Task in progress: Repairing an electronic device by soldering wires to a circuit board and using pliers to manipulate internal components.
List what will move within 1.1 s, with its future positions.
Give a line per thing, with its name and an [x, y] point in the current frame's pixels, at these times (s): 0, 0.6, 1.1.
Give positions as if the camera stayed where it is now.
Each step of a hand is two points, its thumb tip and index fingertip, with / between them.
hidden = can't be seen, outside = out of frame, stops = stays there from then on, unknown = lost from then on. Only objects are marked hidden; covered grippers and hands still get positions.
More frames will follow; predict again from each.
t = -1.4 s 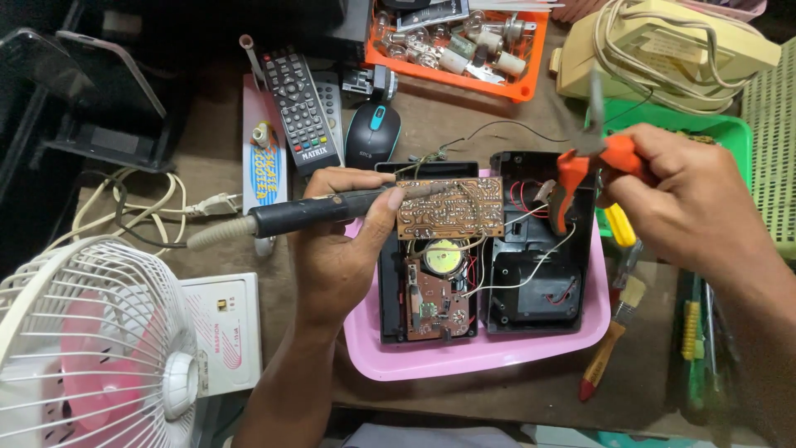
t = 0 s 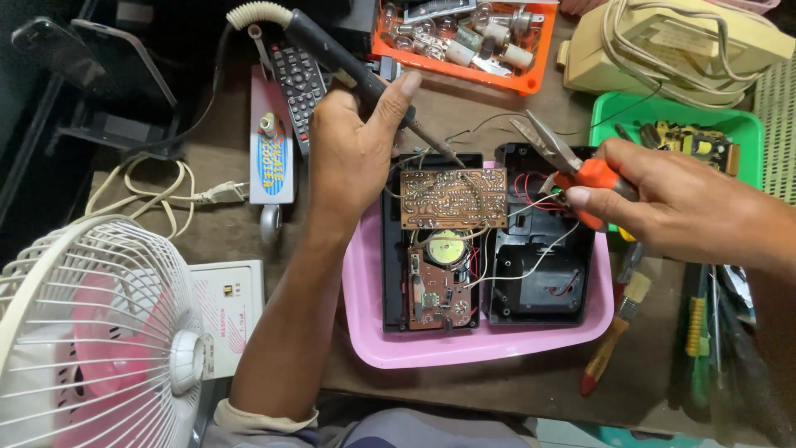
black-handled soldering iron: [357, 77] [338, 83] [342, 166]
orange-handled pliers: [585, 173] [573, 160] [555, 151]
left hand: [413, 77]/[402, 129] [399, 85]/[391, 118] [394, 159]/[384, 158]
right hand: [571, 203]/[625, 203] [572, 178]/[613, 176] [569, 169]/[582, 155]

